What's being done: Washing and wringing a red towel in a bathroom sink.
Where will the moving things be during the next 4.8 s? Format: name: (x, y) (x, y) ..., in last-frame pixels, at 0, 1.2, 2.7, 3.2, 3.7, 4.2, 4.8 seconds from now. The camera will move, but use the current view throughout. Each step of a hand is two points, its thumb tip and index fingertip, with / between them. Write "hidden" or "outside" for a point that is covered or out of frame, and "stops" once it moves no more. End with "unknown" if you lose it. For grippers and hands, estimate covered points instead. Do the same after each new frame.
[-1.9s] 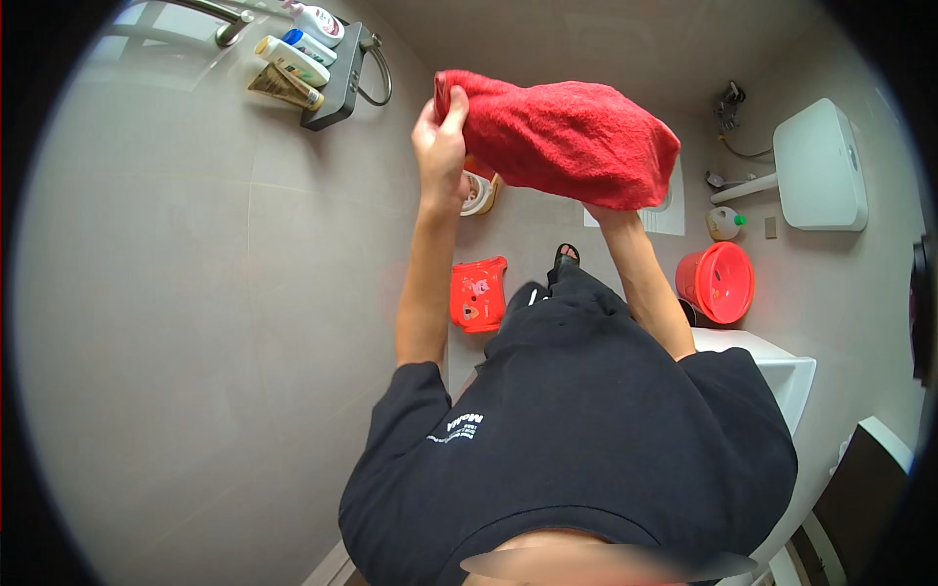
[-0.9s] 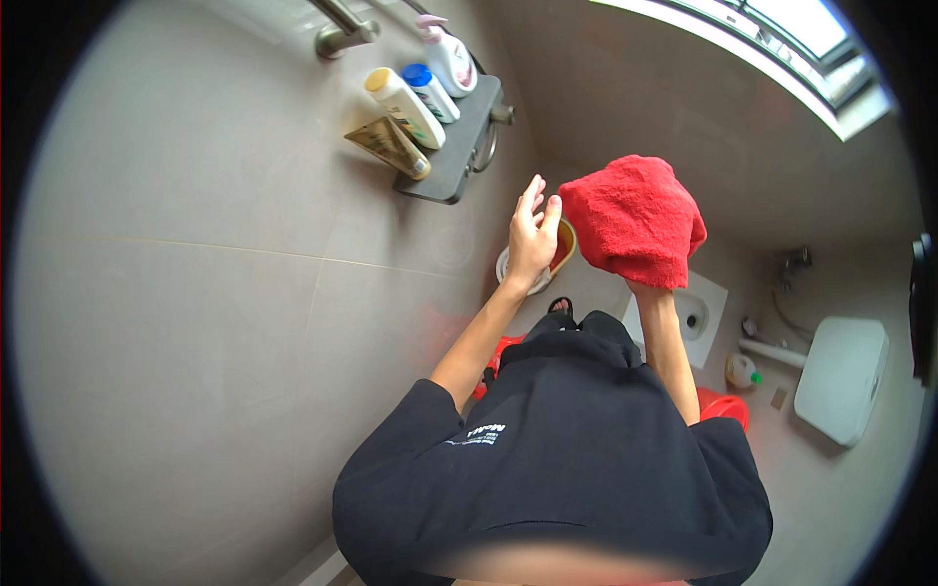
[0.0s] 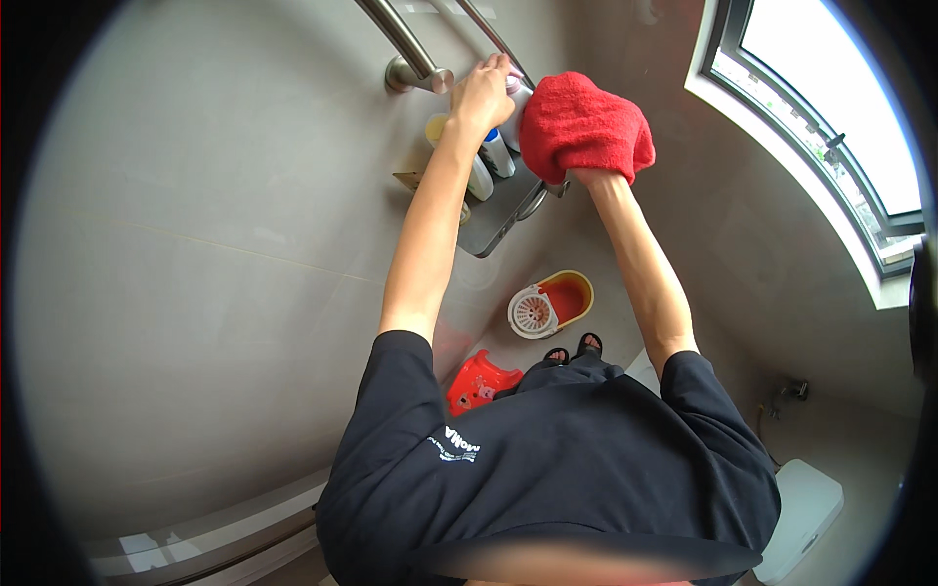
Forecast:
red towel: (583, 129) (588, 156) (627, 362) (621, 396) (650, 538) (656, 561) (643, 571)
left hand: (496, 90)/(504, 58) (513, 160)/(498, 138) (672, 300)/(678, 332) (673, 351)/(674, 381) (649, 518)/(653, 535) (716, 518)/(703, 550) (693, 542)/(680, 560)
right hand: (552, 124)/(564, 114) (571, 144)/(590, 128) (558, 424)/(590, 425) (588, 409)/(597, 429) (631, 540)/(651, 539) outside (617, 579)/(639, 585)

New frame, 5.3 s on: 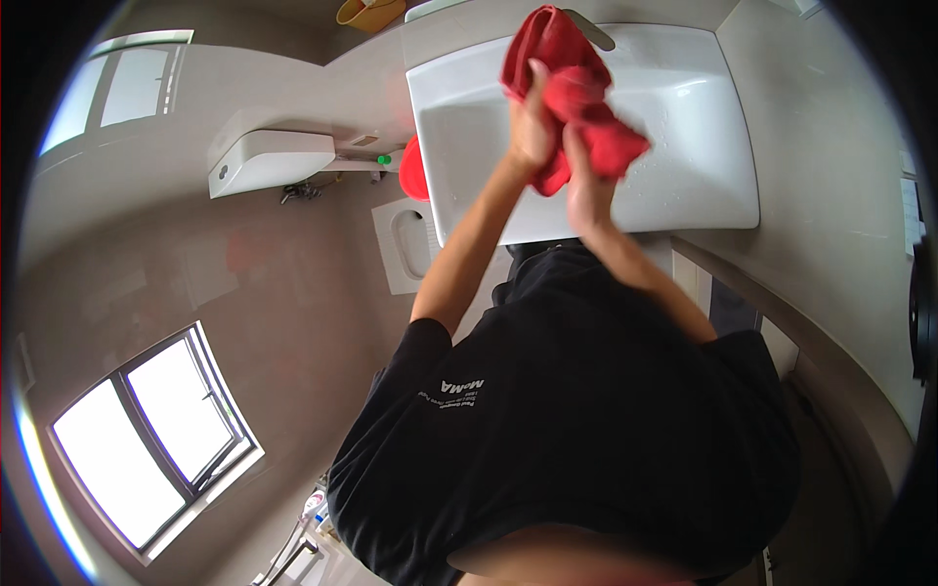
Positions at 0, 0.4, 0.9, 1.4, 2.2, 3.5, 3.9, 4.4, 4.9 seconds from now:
red towel: (572, 100) (605, 126) (594, 139) (565, 139) (555, 144) (562, 124) (587, 110) (581, 113) (574, 112)
left hand: (534, 71)/(577, 81) (557, 144)/(582, 131) (465, 157)/(512, 133) (449, 144)/(489, 115) (522, 108)/(562, 107) (501, 110)/(523, 104) (602, 55)/(610, 35) (583, 65)/(594, 48) (526, 101)/(550, 94)
right hand: (576, 118)/(578, 96) (625, 60)/(604, 56) (678, 106)/(654, 81) (668, 120)/(646, 98) (561, 150)/(572, 125) (613, 124)/(594, 104) (622, 110)/(603, 93) (611, 106)/(591, 96) (624, 106)/(602, 92)

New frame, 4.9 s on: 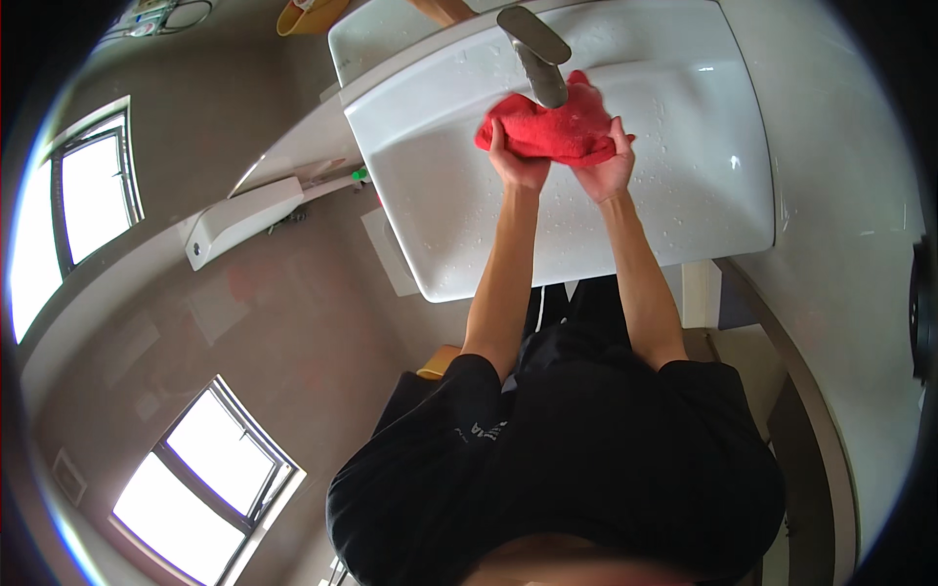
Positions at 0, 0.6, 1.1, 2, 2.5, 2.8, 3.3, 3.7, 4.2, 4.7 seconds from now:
red towel: (554, 127) (596, 124) (573, 134) (487, 152) (523, 160) (521, 167) (522, 156) (523, 142) (562, 129) (548, 120)
left hand: (492, 120)/(521, 102) (546, 106)/(552, 93) (493, 128)/(534, 107) (489, 143)/(481, 145) (500, 141)/(511, 155) (473, 149)/(499, 139) (509, 129)/(511, 139) (484, 126)/(496, 122) (512, 100)/(543, 98) (540, 110)/(544, 116)
right hand: (619, 115)/(588, 96) (615, 135)/(621, 123) (575, 173)/(582, 137) (502, 135)/(498, 146) (529, 131)/(528, 145) (547, 133)/(552, 131) (529, 121)/(529, 131) (567, 124)/(557, 129) (606, 97)/(586, 96) (568, 99)/(560, 111)

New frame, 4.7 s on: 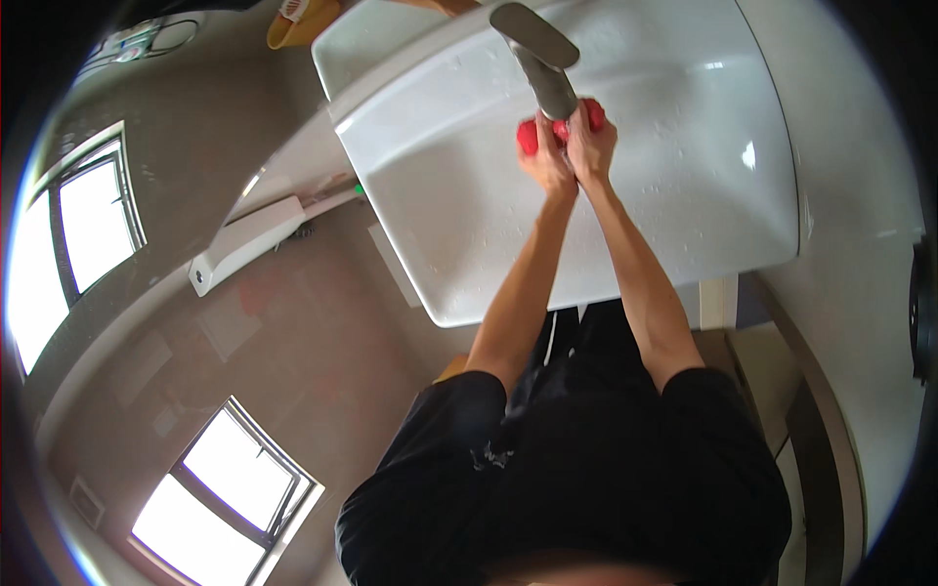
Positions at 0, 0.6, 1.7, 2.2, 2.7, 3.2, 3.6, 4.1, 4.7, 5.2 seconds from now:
red towel: (558, 130) (567, 149) (556, 137) (562, 149) (552, 149) (555, 151) (564, 151) (547, 134) (551, 164) (573, 202)
left hand: (549, 120)/(554, 125) (533, 115)/(534, 111) (537, 108)/(547, 117) (521, 102)/(565, 113) (534, 116)/(558, 116) (523, 121)/(537, 119) (520, 126)/(541, 121) (553, 110)/(554, 119) (500, 139)/(524, 135) (550, 200)/(537, 165)
right hand: (579, 106)/(570, 120) (572, 112)/(558, 109) (573, 107)/(577, 117) (582, 118)/(577, 105) (569, 104)/(566, 101) (562, 110)/(569, 115) (592, 122)/(577, 112) (573, 107)/(571, 120) (571, 148)/(564, 142) (632, 191)/(610, 176)

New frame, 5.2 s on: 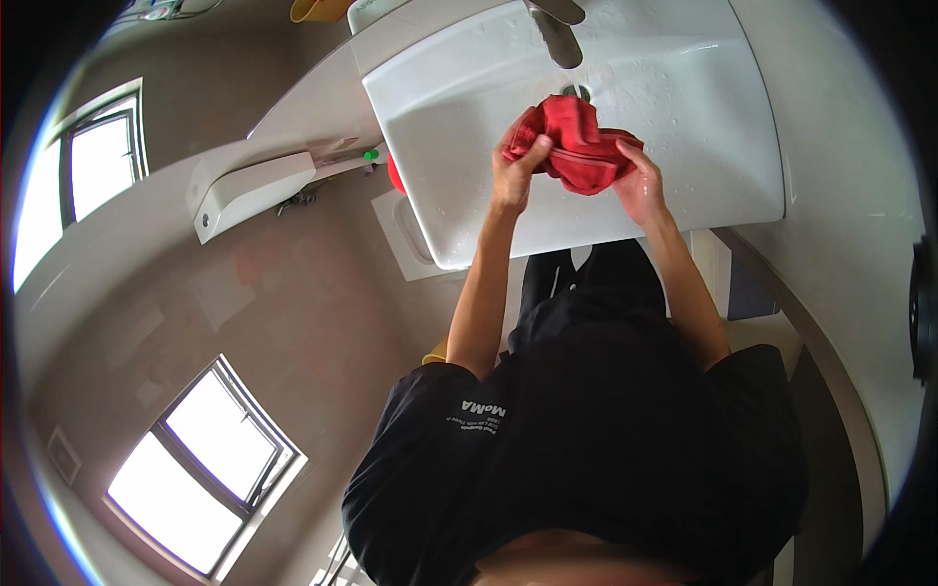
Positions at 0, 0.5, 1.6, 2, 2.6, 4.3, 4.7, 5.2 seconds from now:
red towel: (572, 145) (553, 151) (621, 172) (665, 136) (603, 187) (611, 94) (603, 88) (596, 82)
left hand: (552, 137)/(541, 113) (493, 152)/(506, 132) (560, 227)/(569, 150) (628, 136)/(636, 140) (566, 142)/(587, 145) (508, 86)/(554, 71) (506, 87)/(532, 61) (546, 75)/(566, 68)
right hand: (625, 138)/(605, 127) (643, 123)/(588, 116) (698, 125)/(659, 62) (769, 80)/(752, 51) (589, 159)/(567, 146) (610, 96)/(604, 78) (605, 82)/(601, 68) (592, 72)/(590, 64)

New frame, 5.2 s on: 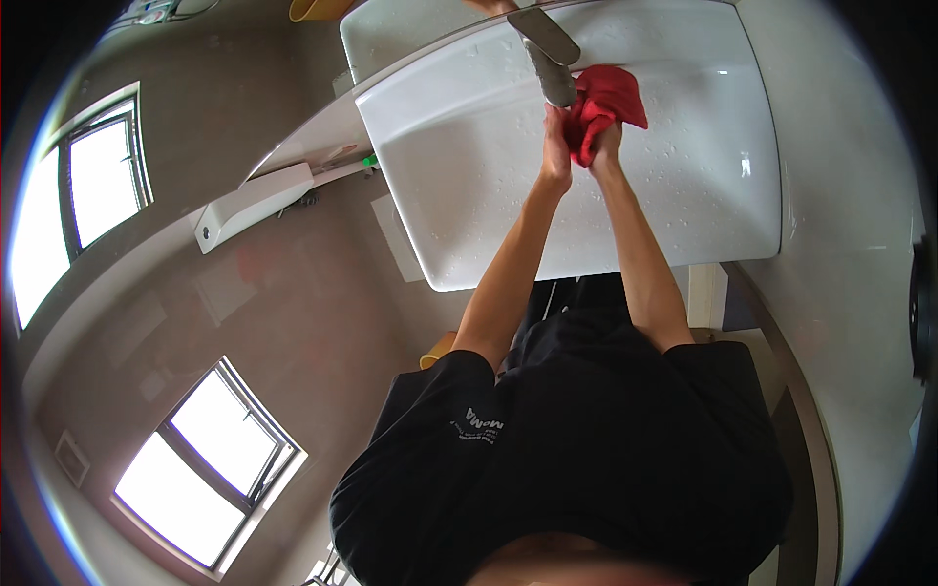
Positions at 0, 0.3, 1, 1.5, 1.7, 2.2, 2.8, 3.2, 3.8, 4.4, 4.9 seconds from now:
red towel: (599, 108) (552, 123) (561, 129) (573, 121) (564, 132) (540, 159) (485, 190) (479, 193) (512, 177) (570, 123) (559, 136)
metal faucet lever: (544, 35) (544, 35) (544, 35) (544, 35) (544, 35) (544, 35) (535, 71) (558, 45) (547, 40) stops
left hand: (548, 102)/(569, 93) (476, 105)/(503, 101) (511, 95)/(540, 87) (521, 87)/(552, 80) (527, 92)/(542, 88) (530, 131)/(536, 135) (438, 174)/(453, 168) (425, 182)/(443, 175) (460, 163)/(476, 155) (526, 108)/(551, 99) (511, 132)/(535, 116)
right hand: (597, 98)/(595, 87) (565, 100)/(545, 95) (615, 88)/(571, 81) (624, 94)/(580, 77) (600, 91)/(567, 90) (551, 126)/(554, 143) (581, 25)/(586, 21) (594, 29)/(596, 23) (602, 37)/(605, 28) (595, 67)/(606, 45) (598, 124)/(612, 104)

